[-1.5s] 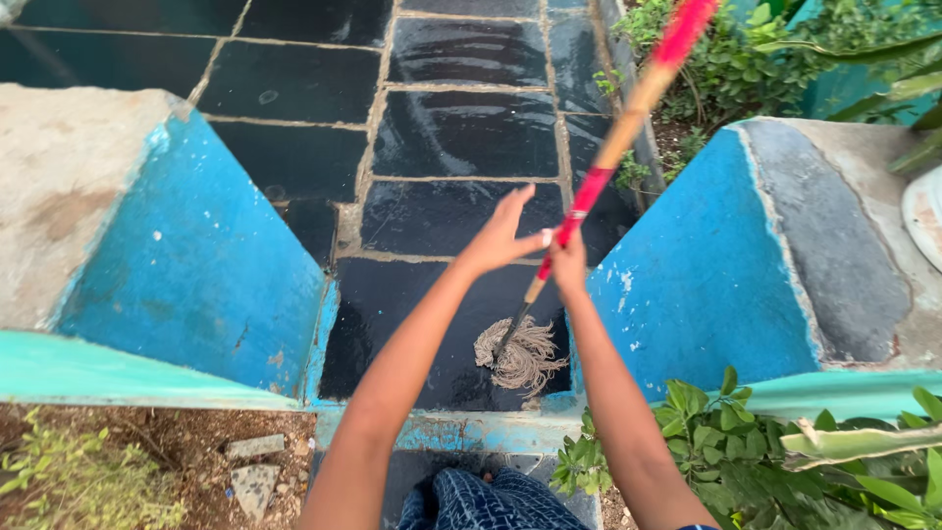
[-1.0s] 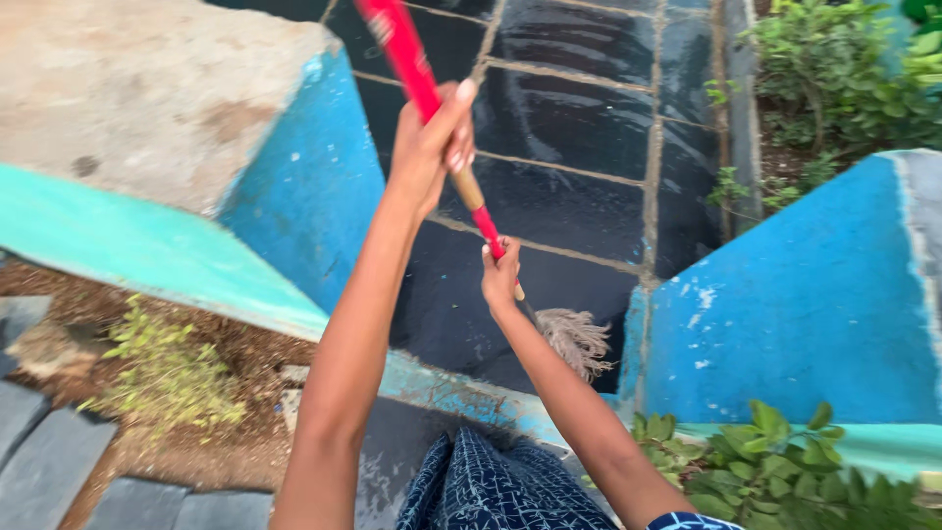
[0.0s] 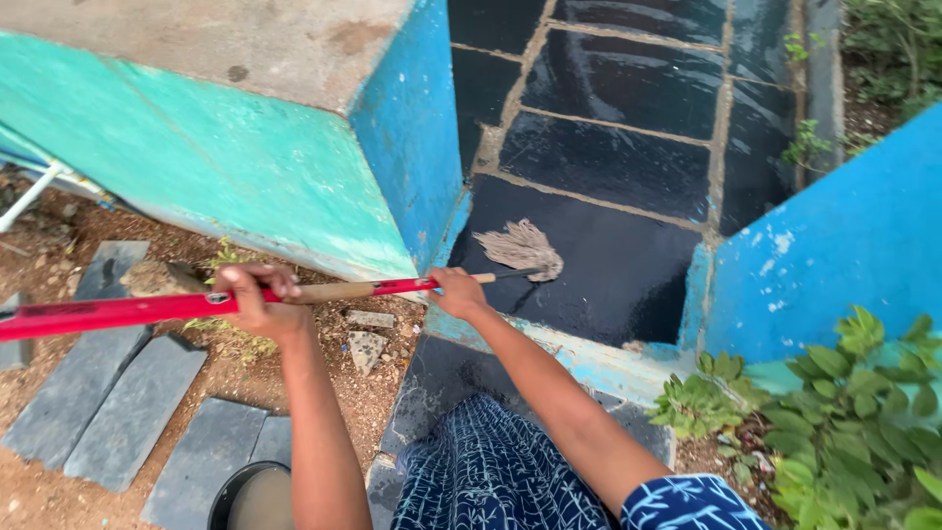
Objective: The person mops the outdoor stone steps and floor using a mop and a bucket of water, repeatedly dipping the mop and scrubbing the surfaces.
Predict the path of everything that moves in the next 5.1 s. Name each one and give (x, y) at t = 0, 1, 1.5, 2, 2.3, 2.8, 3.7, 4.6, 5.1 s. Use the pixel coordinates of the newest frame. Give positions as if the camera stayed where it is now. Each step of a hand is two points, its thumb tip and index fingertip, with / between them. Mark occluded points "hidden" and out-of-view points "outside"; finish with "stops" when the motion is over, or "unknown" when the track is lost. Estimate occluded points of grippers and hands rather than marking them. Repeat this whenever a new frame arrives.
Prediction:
string mop with red and wooden handle: (346, 290) (334, 351) (186, 449) (336, 473) (384, 500) outside outside outside outside
left hand: (225, 272)/(256, 278) (247, 389)/(263, 397) outside/(51, 508) (229, 512)/(249, 526) outside outside outside unknown
right hand: (426, 294)/(431, 280) (394, 327)/(418, 305) (262, 414)/(283, 393) (411, 442)/(424, 432) (434, 467)/(450, 458) (341, 501)/(353, 477) outside outside outside

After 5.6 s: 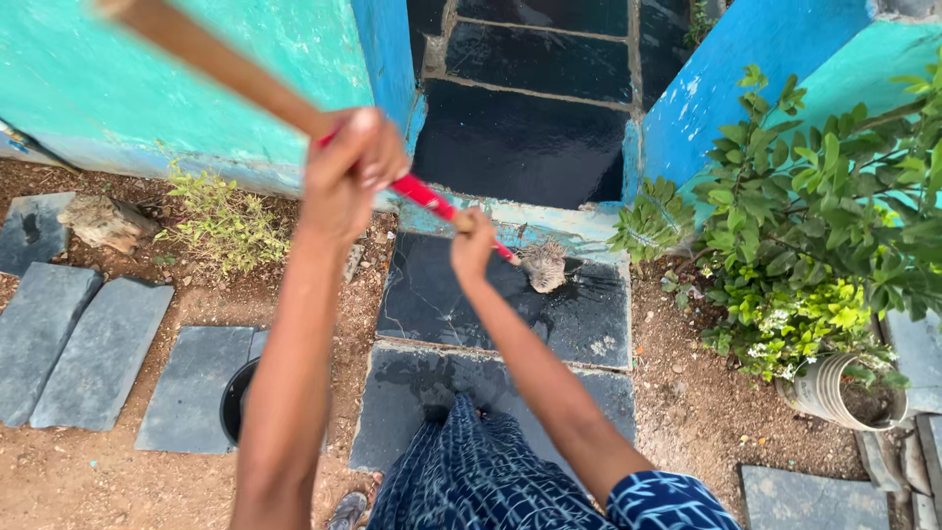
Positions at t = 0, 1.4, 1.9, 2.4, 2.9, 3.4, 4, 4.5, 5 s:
string mop with red and wooden handle: (449, 213) (451, 282) (352, 319) (361, 322) (555, 258) (552, 272) (385, 334) (276, 362) (421, 352)
left hand: (353, 113)/(349, 167) (332, 267)/(345, 296) (168, 369)/(188, 375) (70, 345)/(144, 361) (514, 250)/(512, 272) (507, 225)/(497, 262) (112, 297)/(179, 320) outside/(65, 429) (275, 370)/(287, 373)
right hand: (458, 224)/(460, 213) (464, 283)/(465, 280) (366, 316)/(362, 306) (380, 332)/(384, 323) (536, 259)/(544, 264) (533, 268)/(539, 279) (419, 338)/(422, 331) (292, 356)/(297, 346) (421, 350)/(424, 341)

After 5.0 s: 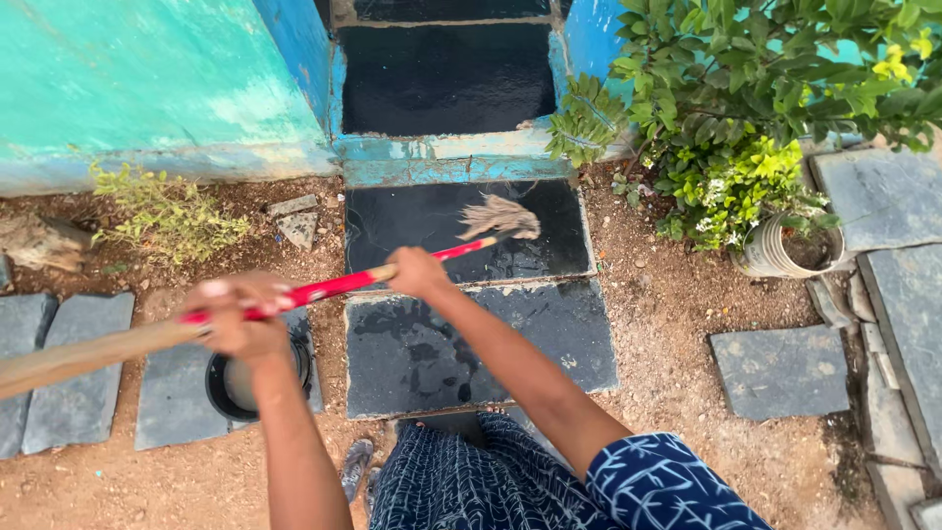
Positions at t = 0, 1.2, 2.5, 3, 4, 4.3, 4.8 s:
string mop with red and wooden handle: (380, 274) (246, 277) (186, 440) (302, 444) (228, 492) outside outside
left hand: (217, 291)/(234, 297) (178, 349)/(134, 382) outside outside outside outside outside
right hand: (385, 282)/(388, 275) (245, 269)/(262, 264) (198, 406)/(226, 396) (321, 411)/(322, 401) (252, 434)/(262, 428) outside/(183, 527) outside

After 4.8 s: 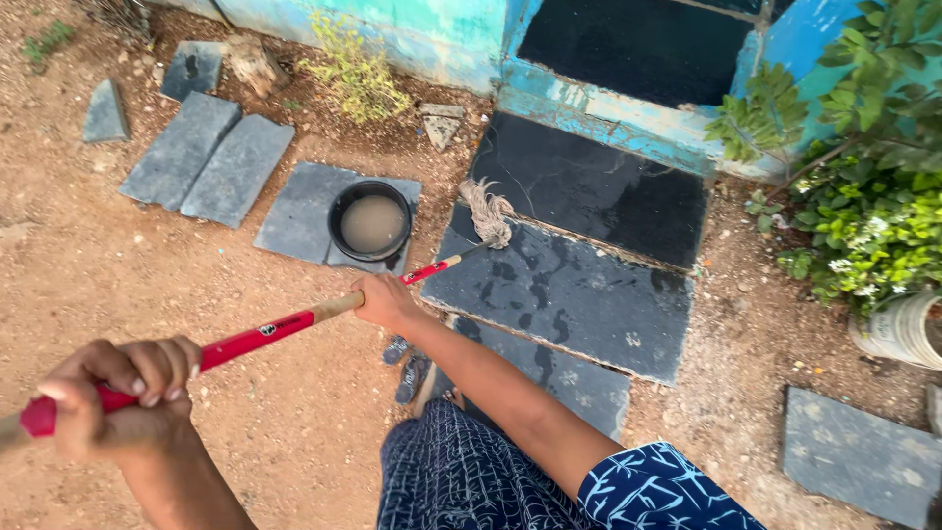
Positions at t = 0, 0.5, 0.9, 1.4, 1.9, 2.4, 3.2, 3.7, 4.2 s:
string mop with red and wooden handle: (337, 306) (497, 316) (528, 330) (346, 315) (352, 322) (347, 313) (337, 206) (277, 272) (225, 343)
left hand: (44, 379)/(135, 402) (360, 327)/(377, 347) (424, 330)/(414, 355) (106, 389)/(123, 409) (37, 384)/(115, 367) (78, 323)/(87, 347) (195, 189)/(219, 229) (53, 296)/(85, 340) outside
right hand: (361, 303)/(358, 300) (498, 317)/(494, 307) (519, 308)/(528, 320) (355, 301)/(349, 295) (370, 310)/(374, 313) (376, 299)/(373, 296) (359, 220)/(358, 210) (319, 277)/(315, 267) (278, 335)/(281, 332)

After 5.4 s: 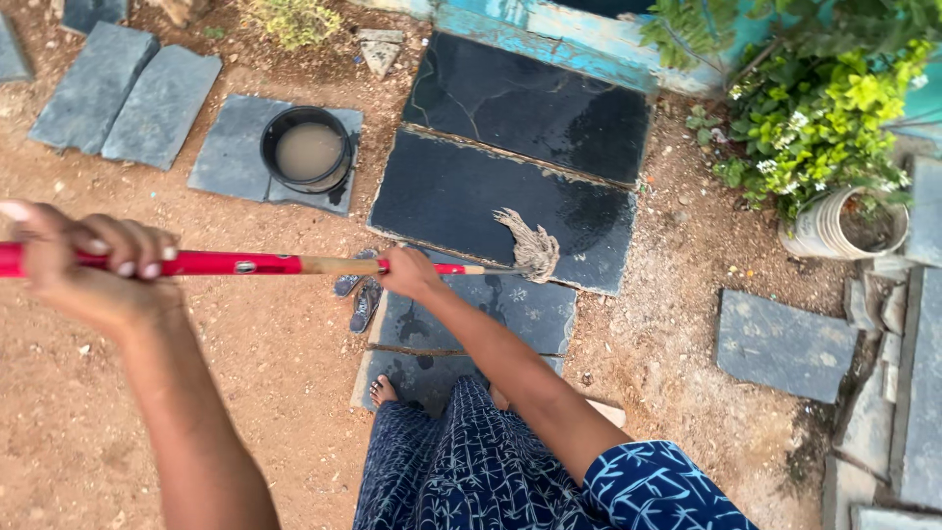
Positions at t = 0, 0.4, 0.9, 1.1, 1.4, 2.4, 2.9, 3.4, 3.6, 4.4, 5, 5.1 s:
string mop with red and wooden handle: (341, 266) (433, 272) (409, 245) (396, 261) (427, 271) (545, 251) (498, 260) (352, 276) (338, 283) (230, 261) (137, 247) (134, 239)
left hand: (8, 219)/(93, 268) (238, 239)/(274, 264) (237, 248)/(262, 268) (191, 221)/(198, 233) (239, 188)/(209, 188) (492, 276)/(466, 299) (443, 331)/(410, 356) (161, 356)/(188, 398) (76, 337)/(107, 346) (81, 282)/(101, 314) outside outside
right hand: (374, 275)/(380, 274) (462, 278)/(456, 272) (426, 240)/(428, 240) (422, 266)/(422, 263) (453, 280)/(454, 272) (542, 240)/(543, 235) (486, 238)/(485, 241) (376, 266)/(369, 259) (375, 276)/(370, 271) (263, 236)/(275, 241) (211, 243)/(207, 240) (210, 237)/(208, 234)

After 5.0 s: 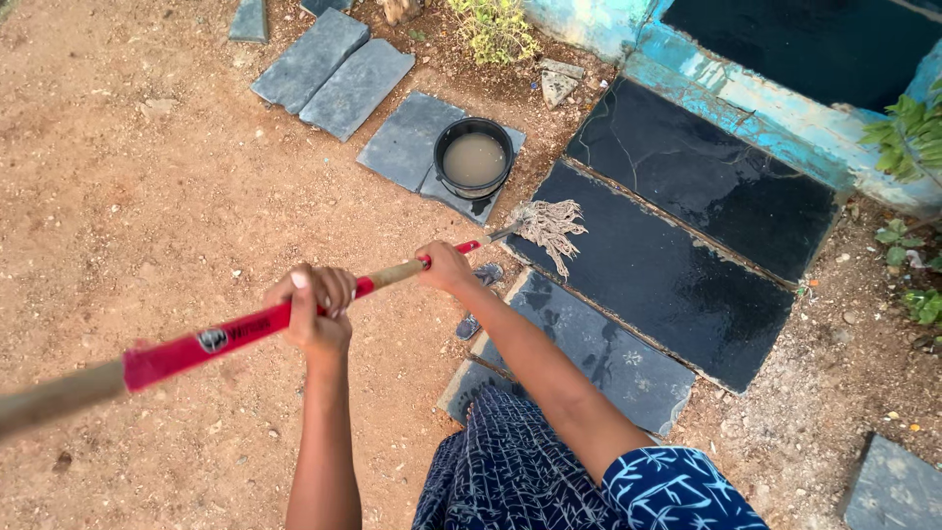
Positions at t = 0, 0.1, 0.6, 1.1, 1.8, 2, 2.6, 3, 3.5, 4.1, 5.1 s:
string mop with red and wooden handle: (396, 272) (395, 265) (532, 235) (627, 209) (724, 186) (736, 180) (769, 96) (749, 124) (744, 170) (751, 222) (679, 202)
left hand: (306, 278)/(318, 308) (294, 258)/(312, 285) (488, 178)/(488, 203) (632, 131)/(609, 157) (794, 100)/(747, 120) (816, 88)/(767, 108) outside outside/(788, 5) (811, 33)/(772, 63) (830, 117)/(786, 123) (725, 74)/(694, 102)
right hand: (424, 272)/(420, 269) (425, 267)/(422, 263) (541, 251)/(545, 244) (624, 230)/(632, 231) (698, 216)/(702, 219) (708, 211)/(716, 213) (732, 158)/(737, 163) (726, 193)/(730, 196) (718, 235)/(723, 235) (730, 272)/(734, 275) (666, 263)/(670, 264)

